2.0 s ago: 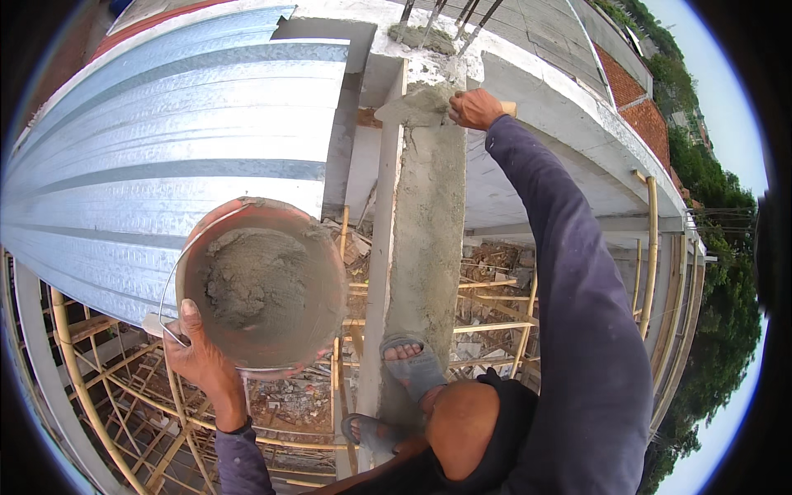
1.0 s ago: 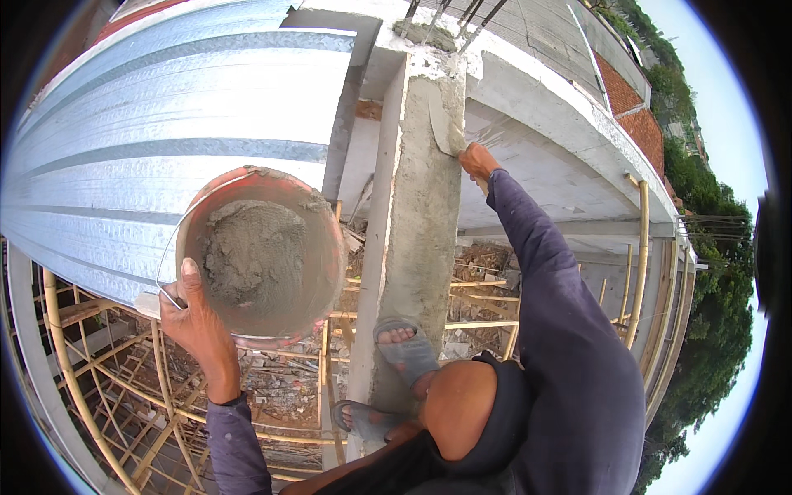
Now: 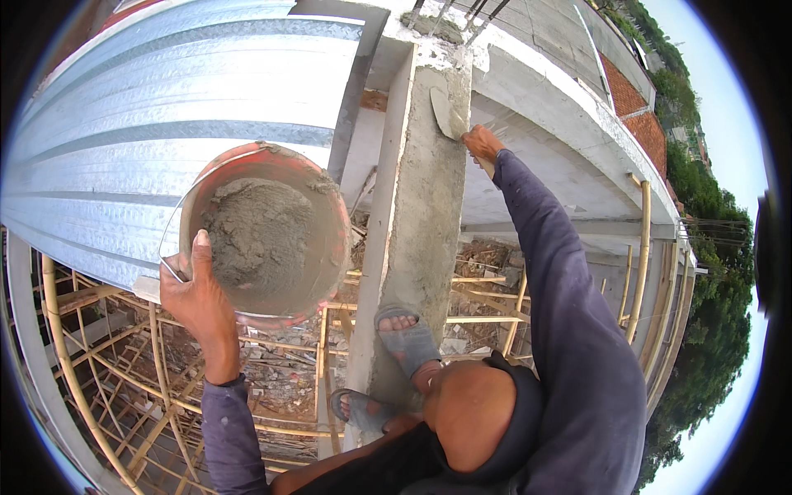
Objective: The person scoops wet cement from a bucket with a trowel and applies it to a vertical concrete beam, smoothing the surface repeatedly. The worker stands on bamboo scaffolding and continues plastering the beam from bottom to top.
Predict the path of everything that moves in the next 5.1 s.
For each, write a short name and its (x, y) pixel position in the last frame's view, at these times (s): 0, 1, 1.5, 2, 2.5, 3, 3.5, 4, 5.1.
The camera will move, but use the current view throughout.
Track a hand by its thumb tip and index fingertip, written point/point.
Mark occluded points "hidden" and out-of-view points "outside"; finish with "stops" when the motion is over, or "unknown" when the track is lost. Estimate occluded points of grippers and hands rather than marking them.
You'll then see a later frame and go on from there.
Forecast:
orange cement bucket: (265, 234) (264, 234) (255, 239) (257, 225) (261, 212) (249, 234) (245, 245) (242, 243) (243, 225)
wooden-handled trowel: (454, 130) (484, 98) (317, 153) (327, 224) (317, 219) (501, 8) (458, 95) (464, 108) (446, 107)
left hand: (196, 236)/(196, 253) (198, 243)/(192, 233) (194, 245)/(188, 238) (205, 242)/(199, 244) (181, 202)/(188, 238) (167, 228)/(171, 238) (171, 245)/(164, 248) (173, 237)/(163, 239) (177, 236)/(173, 242)
right hand: (457, 145)/(462, 151) (528, 140)/(544, 126) (386, 142)/(387, 114) (364, 245)/(373, 234) (352, 228)/(382, 240) (501, 34)/(488, 36) (451, 119)/(458, 122) (464, 107)/(463, 119) (467, 123)/(477, 125)

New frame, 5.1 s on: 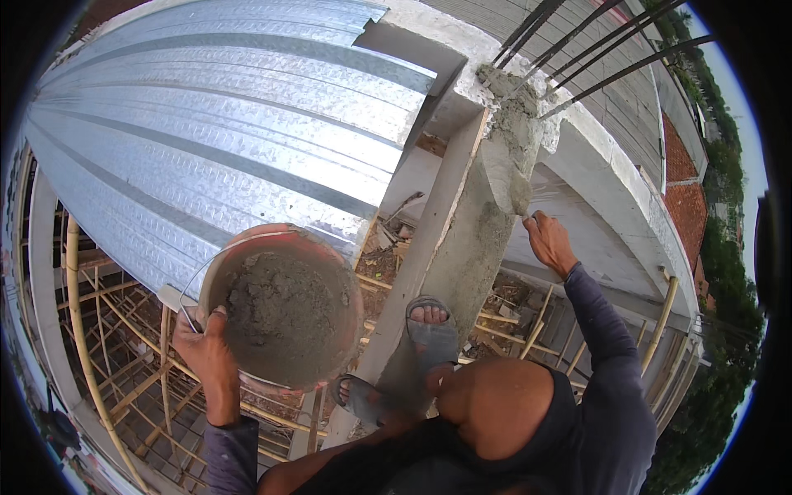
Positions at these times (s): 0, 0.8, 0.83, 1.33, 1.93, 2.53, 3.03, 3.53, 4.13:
orange cement bucket: (281, 309) (309, 293) (305, 291) (304, 287) (305, 288) (302, 288) (305, 290) (313, 285) (303, 289)
wooden-handled trowel: (512, 198) (353, 329) (348, 324) (525, 116) (499, 120) (503, 147) (512, 154) (407, 246) (368, 329)
left hand: (217, 309)/(213, 312) (248, 269)/(236, 288) (246, 267)/(235, 285) (239, 261)/(229, 277) (244, 260)/(231, 285) (241, 266)/(231, 284) (247, 263)/(238, 280) (266, 255)/(257, 274) (249, 259)/(243, 283)
right hand: (528, 224)/(537, 227) (390, 339)/(389, 330) (393, 334)/(390, 327) (529, 158)/(530, 151) (496, 119)/(494, 129) (507, 148)/(509, 162) (517, 165)/(518, 171) (443, 262)/(454, 251) (413, 337)/(425, 323)

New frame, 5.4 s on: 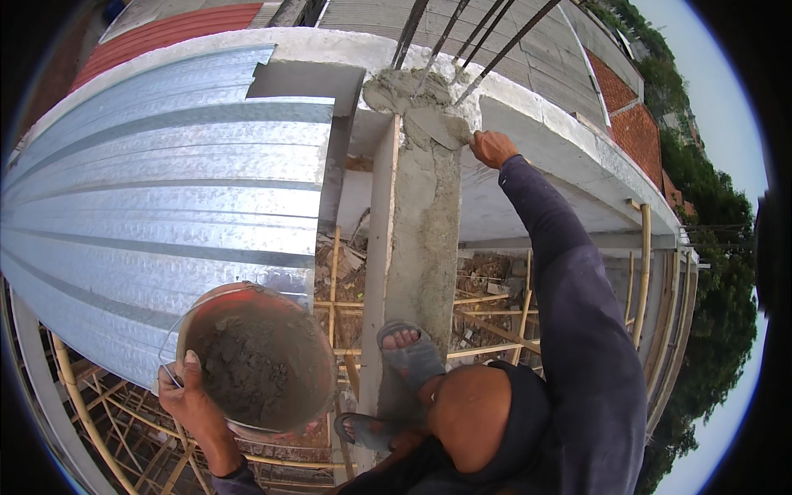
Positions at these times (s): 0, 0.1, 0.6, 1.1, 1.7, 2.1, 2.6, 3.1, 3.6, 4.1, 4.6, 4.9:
orange cement bucket: (256, 361) (255, 361) (256, 363) (259, 359) (261, 361) (259, 361) (257, 362) (259, 363) (260, 366) (256, 369) (251, 370) (242, 380)
wooden-handled trowel: (452, 132) (445, 126) (455, 135) (442, 149) (464, 157) (446, 209) (438, 133) (441, 209) (433, 164) (428, 244) (441, 170) (464, 233)
left hand: (187, 354)/(191, 370) (186, 352)/(190, 367) (193, 358)/(193, 368) (193, 349)/(195, 362) (194, 353)/(195, 363) (194, 355)/(195, 367) (194, 353)/(193, 357) (191, 352)/(192, 371) (195, 356)/(192, 355) (191, 360)/(192, 362) (192, 363)/(192, 378) (193, 371)/(198, 388)
right hand: (471, 142)/(481, 143) (466, 138)/(474, 140) (461, 146)/(466, 158) (451, 173)/(455, 177) (464, 171)/(466, 182) (465, 218)/(474, 217) (455, 145)/(462, 147) (458, 223)/(470, 224) (455, 172)/(468, 171) (446, 263)/(454, 258) (461, 188)/(470, 189) (476, 249)/(486, 256)

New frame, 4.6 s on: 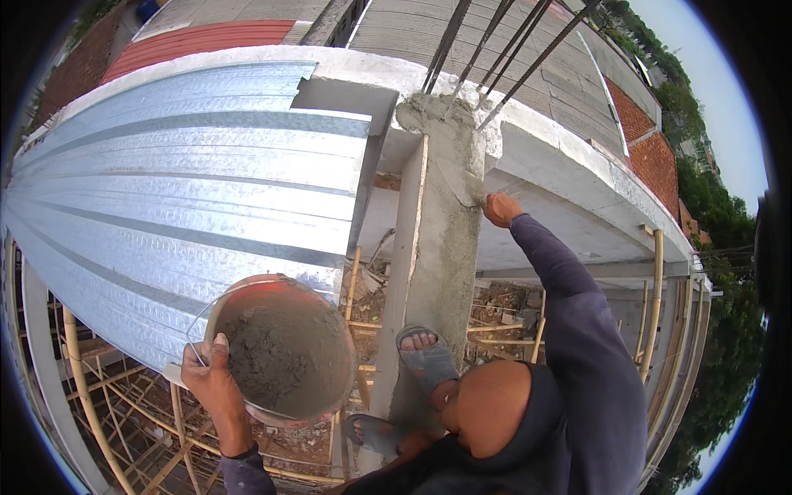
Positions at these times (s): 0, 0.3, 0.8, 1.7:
orange cement bucket: (280, 349) (268, 359) (277, 353) (256, 369)
wooden-handled trowel: (470, 192) (488, 253) (326, 333) (290, 364)
left hand: (222, 335)/(219, 349) (220, 344)/(221, 363) (234, 322)/(231, 335) (196, 356)/(200, 381)
right hand: (487, 210)/(496, 211) (499, 268)/(507, 276) (376, 351)/(352, 327) (354, 303)/(341, 268)

